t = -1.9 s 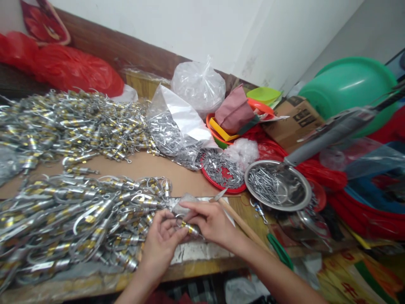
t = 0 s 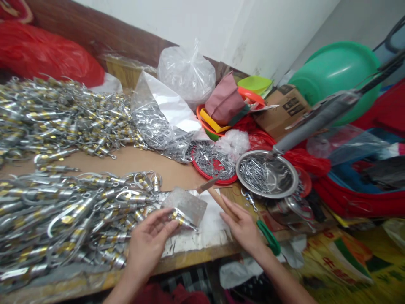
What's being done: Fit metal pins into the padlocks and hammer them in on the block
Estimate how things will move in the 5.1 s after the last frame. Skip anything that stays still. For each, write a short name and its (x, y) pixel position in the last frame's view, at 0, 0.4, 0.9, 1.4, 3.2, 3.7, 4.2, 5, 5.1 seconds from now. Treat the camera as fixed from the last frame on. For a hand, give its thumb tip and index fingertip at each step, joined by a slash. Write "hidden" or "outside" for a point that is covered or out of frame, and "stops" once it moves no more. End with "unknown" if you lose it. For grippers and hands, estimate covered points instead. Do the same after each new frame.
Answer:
left hand: (178, 221)/(171, 209) (177, 221)/(181, 218) (180, 220)/(185, 218) (181, 219)/(184, 212) unknown
right hand: (222, 215)/(218, 199) (213, 166)/(211, 166) (219, 165)/(214, 160) (195, 212)/(190, 199) (167, 132)/(165, 110) (212, 169)/(213, 168) (217, 164)/(215, 161) (189, 222)/(175, 219) (188, 229)/(174, 225)

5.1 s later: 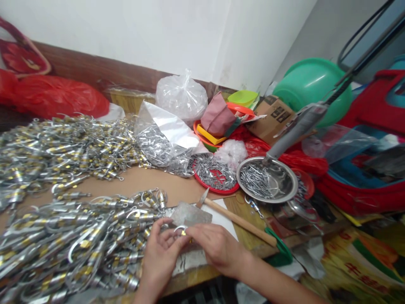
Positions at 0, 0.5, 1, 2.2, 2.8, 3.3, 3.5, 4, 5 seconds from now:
wooden-handled hammer: (237, 220) (235, 219) (234, 236) (235, 223) stops
silver and gold hook lock: (184, 233) (190, 236) (191, 236) (188, 231) (181, 229) (187, 231) (188, 229) (190, 238) (192, 236)
left hand: (188, 234)/(171, 221) (188, 234)/(172, 221) (188, 234)/(171, 221) (184, 229)/(185, 226) (180, 232)/(180, 217) (181, 229)/(183, 230) (184, 230)/(186, 232) (195, 246)/(188, 224) (193, 239)/(176, 228)
right hand: (197, 242)/(182, 239) (224, 215)/(223, 207) (230, 236)/(215, 221) (211, 178)/(211, 180) (185, 228)/(181, 232) (197, 243)/(185, 238) (202, 243)/(186, 242) (197, 242)/(193, 239) (204, 210)/(203, 214)

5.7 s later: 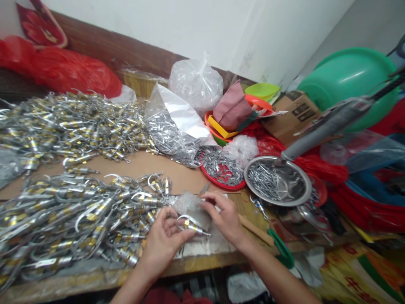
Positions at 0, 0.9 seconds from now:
wooden-handled hammer: (242, 220) (239, 237)
right hand: (205, 204)/(203, 199) (235, 237)/(221, 221)

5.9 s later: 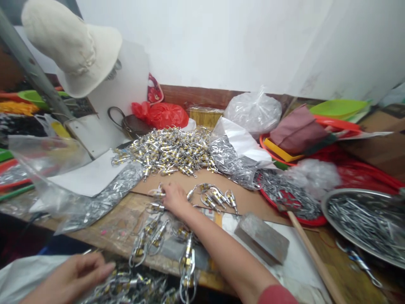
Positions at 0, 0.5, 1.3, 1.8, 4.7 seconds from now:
batch of silver and gold hook locks: (174, 232) (174, 241) (135, 282) (133, 298) outside
large steel basin: (133, 287) (133, 287) (133, 287) (133, 287) outside
left hand: (110, 266)/(99, 285) (136, 236)/(142, 218) (135, 245)/(135, 221) (152, 229)/(153, 215) unknown
right hand: (161, 197)/(161, 192) (200, 199)/(207, 187) outside/(140, 279) (173, 201)/(170, 196) outside/(61, 283)

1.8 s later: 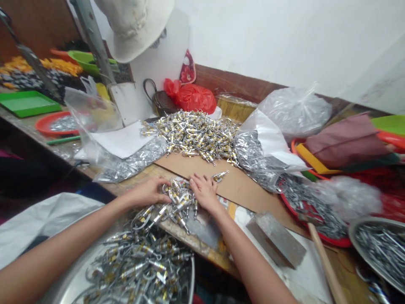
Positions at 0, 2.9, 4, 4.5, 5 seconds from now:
gray metal block: (277, 240) (277, 240) (277, 240) (267, 227) (270, 226)
batch of silver and gold hook locks: (152, 249) (6, 280) (42, 264) hidden hidden
large steel basin: (123, 272) outside (45, 261) hidden hidden
right hand: (193, 180)/(190, 175) (82, 251)/(95, 219) (228, 231)/(226, 210) (267, 241)/(270, 216) (266, 236)/(272, 216)

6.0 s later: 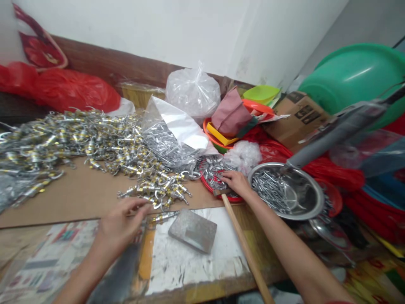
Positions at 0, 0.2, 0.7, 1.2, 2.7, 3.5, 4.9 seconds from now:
silver and gold hook lock: (159, 218) (163, 218) (160, 221) (169, 259) (199, 263) (198, 261) (183, 250)
small metal pin: hidden hidden (189, 212) (198, 212) (203, 256) hidden hidden
left hand: (150, 204)/(148, 200) (161, 225)/(162, 218) (152, 228)/(155, 224) (158, 257)/(158, 262) (195, 257)/(198, 260) (200, 260)/(186, 239) (184, 249)/(169, 238)
right hand: (221, 177)/(219, 176) (225, 175)/(223, 176) (195, 217)/(190, 217) (203, 215)/(198, 216) (217, 263)/(203, 264) (217, 257)/(208, 253) (229, 180)/(224, 177)

